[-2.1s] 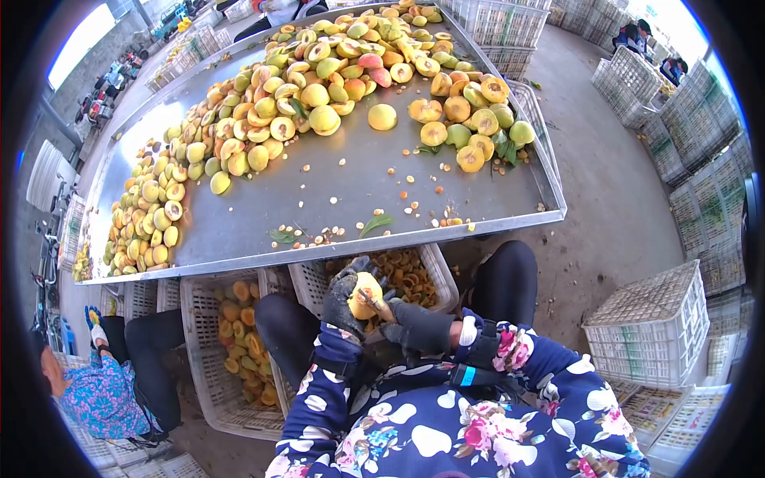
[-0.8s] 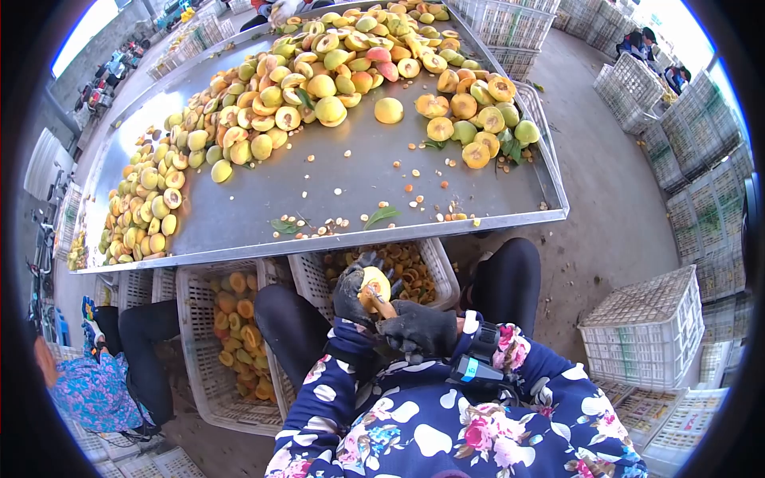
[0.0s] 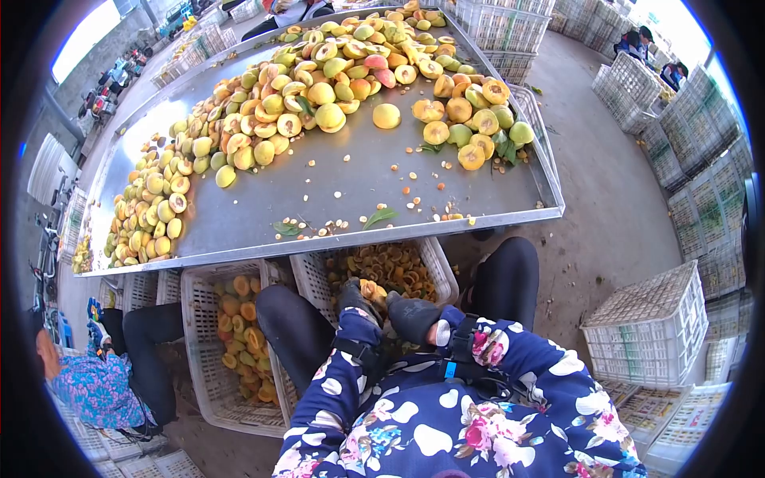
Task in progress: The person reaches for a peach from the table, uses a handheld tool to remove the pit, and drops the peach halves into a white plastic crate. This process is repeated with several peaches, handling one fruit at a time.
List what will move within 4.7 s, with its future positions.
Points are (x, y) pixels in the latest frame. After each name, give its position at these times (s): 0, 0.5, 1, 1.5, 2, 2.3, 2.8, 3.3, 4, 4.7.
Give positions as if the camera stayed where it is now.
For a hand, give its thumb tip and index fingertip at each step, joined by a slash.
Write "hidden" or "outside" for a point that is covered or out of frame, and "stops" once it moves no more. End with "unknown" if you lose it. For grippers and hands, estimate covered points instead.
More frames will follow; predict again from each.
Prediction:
wooden-handled pitting tool: (385, 300) hidden hidden hidden hidden hidden hidden hidden hidden (404, 256)
yellow peach half: (372, 292) (254, 308) hidden hidden hidden hidden hidden hidden hidden hidden
yellow peach half: hidden hidden hidden hidden hidden hidden hidden hidden (384, 115) (373, 253)
red-skinned peach half: (385, 78) (385, 78) (385, 78) (385, 78) (385, 78) (385, 78) (387, 84) (396, 112) (341, 174) (341, 174)
green leaves and scraps: (379, 217) (379, 217) (379, 217) (457, 213) stops
left hand: (358, 276)/(367, 283) (228, 290)/(241, 271) (287, 230)/(274, 216) (425, 150)/(421, 151) (462, 147)/(461, 145) (378, 49)/(374, 46) (391, 74)/(380, 69) (364, 152)/(365, 146) (378, 92)/(401, 105) (393, 243)/(392, 223)
right hand: (392, 310)/(394, 305) (421, 317)/(423, 313) (419, 316)/(416, 306) (415, 320)/(408, 312) (409, 318)/(404, 311) (420, 287)/(416, 282) (429, 264)/(425, 261) (432, 280)/(427, 276) (408, 312)/(398, 305) (416, 288)/(415, 269)

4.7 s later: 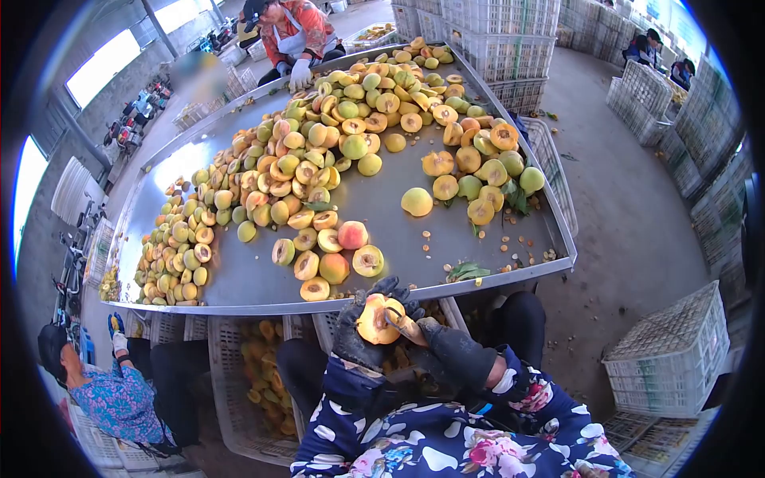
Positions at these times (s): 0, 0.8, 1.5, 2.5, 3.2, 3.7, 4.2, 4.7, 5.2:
wooden-handled pitting tool: (405, 325) (398, 350) (400, 360) (389, 363) (423, 365) (425, 361) (428, 355) (431, 348) (408, 360)
yellow peach half: (379, 319) (380, 342) (384, 352) (382, 346) hidden hidden hidden hidden hidden
yellow peach half: (306, 265) (306, 265) (306, 265) (306, 265) (306, 265) (306, 265) (326, 269) (346, 322) (378, 349)
left hand: (397, 310)/(398, 290) (387, 326)/(401, 313) (378, 331)/(394, 318) (384, 333)/(391, 317) (301, 344)/(306, 332) (294, 273)/(289, 262) (330, 263)/(321, 255) (318, 302)/(349, 280) (352, 320)/(384, 303)
right hand: (416, 354)/(415, 337) (410, 372)/(401, 354) (416, 358)/(402, 377) (390, 384)/(394, 388) (425, 374)/(429, 371) (416, 378)/(421, 372) (412, 380)/(416, 376) (429, 370)/(431, 366) (419, 388)/(414, 379)

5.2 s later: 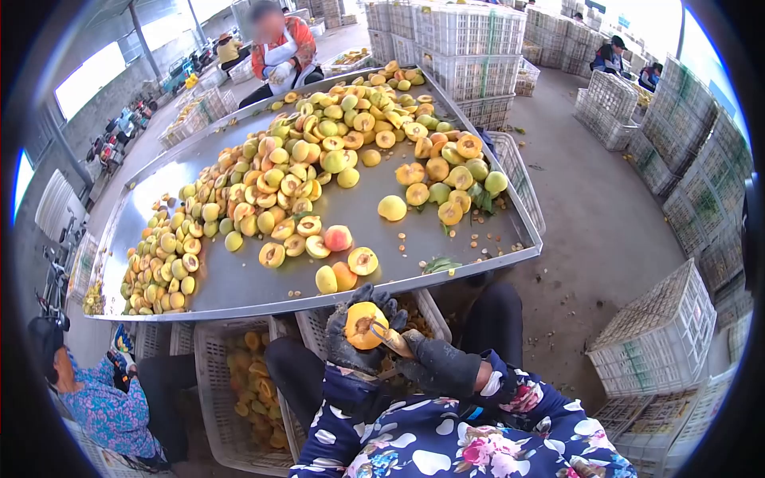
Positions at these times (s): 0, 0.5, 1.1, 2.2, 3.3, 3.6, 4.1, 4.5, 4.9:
wooden-handled pitting tool: (392, 339) (384, 334) (373, 341) (372, 343) (397, 337) (397, 344) (401, 337) (386, 338) (384, 342)
yellow peach half: (365, 325) (364, 329) (357, 334) (361, 334) (275, 349) hidden hidden hidden hidden
yellow peach half: (326, 280) (326, 280) (326, 280) (326, 280) (326, 280) (326, 280) (314, 288) (350, 333) (366, 339)
left hand: (339, 303)/(367, 288) (339, 315)/(359, 294) (341, 314)/(362, 304) (352, 317)/(372, 310) (260, 337)/(265, 325) (287, 294)/(287, 290) (308, 274)/(324, 268) (336, 307)/(362, 301) (340, 312)/(376, 311)
right hand: (405, 365)/(399, 358) (392, 363)/(395, 343) (384, 364)/(382, 353) (377, 353)/(375, 358) (396, 358)/(399, 357) (397, 360)/(401, 365) (402, 355)/(399, 350) (395, 364)/(392, 350) (395, 362)/(392, 349)

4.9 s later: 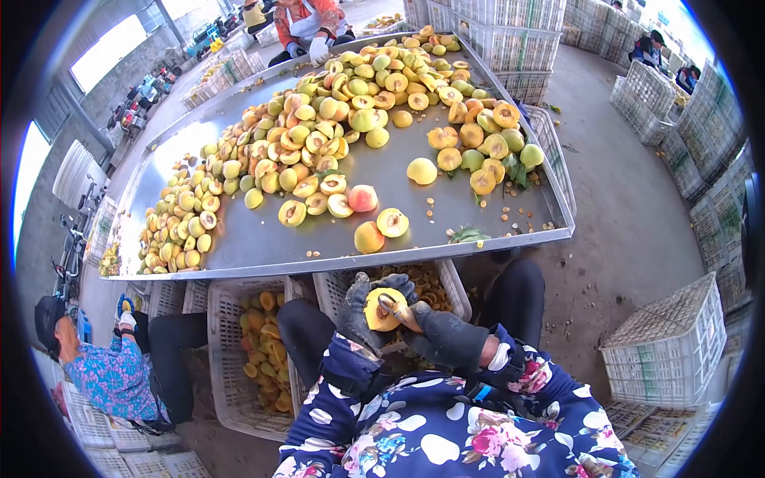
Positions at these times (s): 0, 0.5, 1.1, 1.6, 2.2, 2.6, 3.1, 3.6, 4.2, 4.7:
wooden-handled pitting tool: (403, 313) (405, 325) (398, 322) (398, 322) (401, 321) (417, 312) (411, 337) (410, 329) (416, 259) (436, 277)
yellow peach half: (384, 308) (390, 321) (388, 314) (388, 310) (393, 307) (402, 299) hidden hidden hidden hidden
yellow peach half: (292, 213) (292, 213) (292, 213) (292, 213) (292, 213) (292, 213) (292, 213) (300, 208) (387, 269) (413, 295)
left hand: (359, 277)/(398, 279) (383, 285)/(408, 299) (372, 284)/(398, 284) (365, 287)/(391, 281) (369, 282)/(395, 274) (396, 291)/(396, 288) (246, 290)/(244, 295) (306, 210)/(298, 206) (384, 282)/(381, 261) (403, 295)/(402, 273)
right hand: (412, 336)/(410, 321) (417, 345)/(416, 332) (410, 347)/(411, 335) (399, 344)/(394, 344) (401, 340)/(398, 345) (424, 333)/(415, 339) (415, 353)/(417, 345) (412, 346)/(414, 333) (406, 278)/(407, 267) (424, 297)/(425, 283)

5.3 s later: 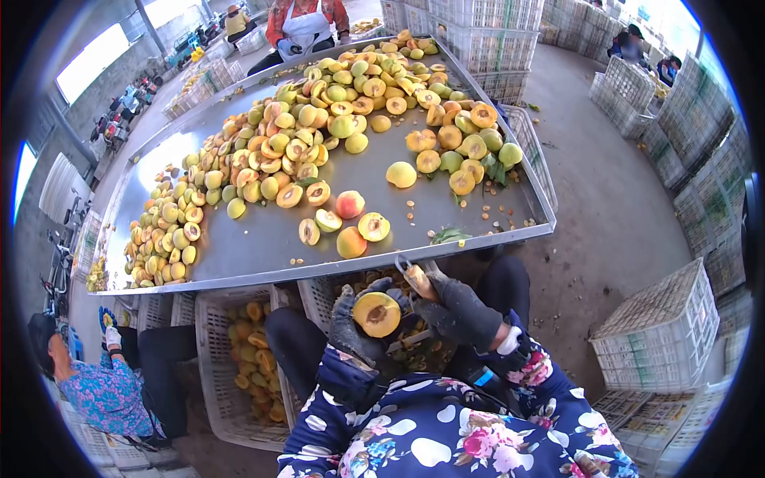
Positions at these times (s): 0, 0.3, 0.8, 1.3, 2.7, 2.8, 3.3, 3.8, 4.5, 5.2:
wooden-handled pitting tool: (417, 278) (397, 323) (393, 321) (385, 327) (362, 330) (361, 330) (353, 323) (356, 329) (359, 330) (345, 331)
yellow peach half: (377, 314) (374, 314) (378, 314) (375, 315) (353, 316) (352, 316) (345, 312) (354, 318) (358, 325) (344, 318)
left hand: (348, 288)/(387, 279) (342, 292)/(372, 278) (351, 297)/(370, 281) (357, 293)/(376, 284) (349, 306)/(341, 295) (349, 307)/(337, 297) (344, 306)/(330, 299) (336, 304)/(345, 304) (345, 305)/(360, 300) (323, 304)/(342, 289)
right hand: (421, 308)/(422, 294) (405, 351)/(407, 330) (405, 349)/(394, 316) (393, 352)/(396, 335) (366, 344)/(367, 337) (366, 342)/(369, 334) (359, 348)/(365, 329) (364, 347)/(365, 337) (363, 353)/(367, 356) (345, 350)/(348, 355)

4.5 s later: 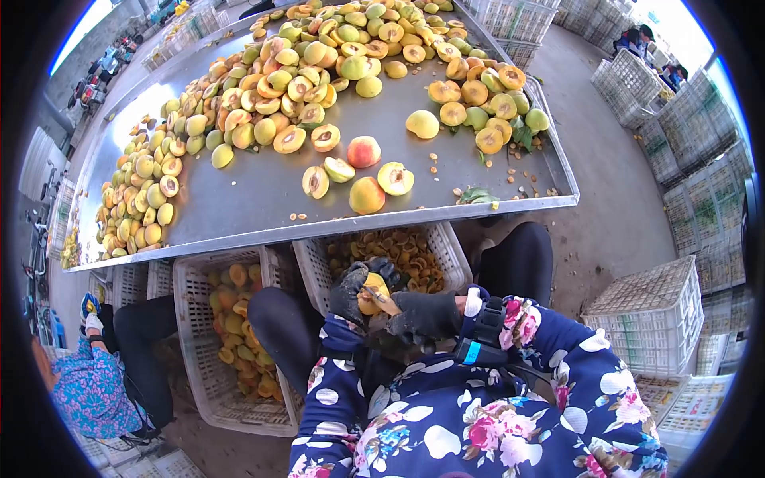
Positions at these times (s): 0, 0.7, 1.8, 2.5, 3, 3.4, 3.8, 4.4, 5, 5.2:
wooden-handled pitting tool: (384, 302) (371, 304) (367, 303) hidden hidden (419, 269) (417, 282) (415, 297) (407, 306) (405, 306)
yellow peach half: (316, 182) (316, 182) (316, 182) (316, 182) (322, 183) (328, 215) (389, 269) (397, 287) (392, 288) (385, 283)
left hand: (357, 269)/(373, 264) (337, 270)/(358, 251) (336, 268)/(357, 250) (206, 309)/(202, 299) (328, 179)/(325, 156) (333, 205)/(330, 185) (373, 252)/(394, 230) (362, 256)/(401, 245) (370, 259)/(397, 263) (362, 260)/(383, 256)
right hand: (391, 330)/(393, 332) (373, 329)/(375, 333) (369, 324)/(363, 325) (424, 318)/(427, 307) (421, 310)/(425, 310) (426, 297)/(418, 286) (427, 317)/(424, 292) (426, 327)/(424, 302) (420, 335)/(415, 309) (410, 339)/(411, 331)

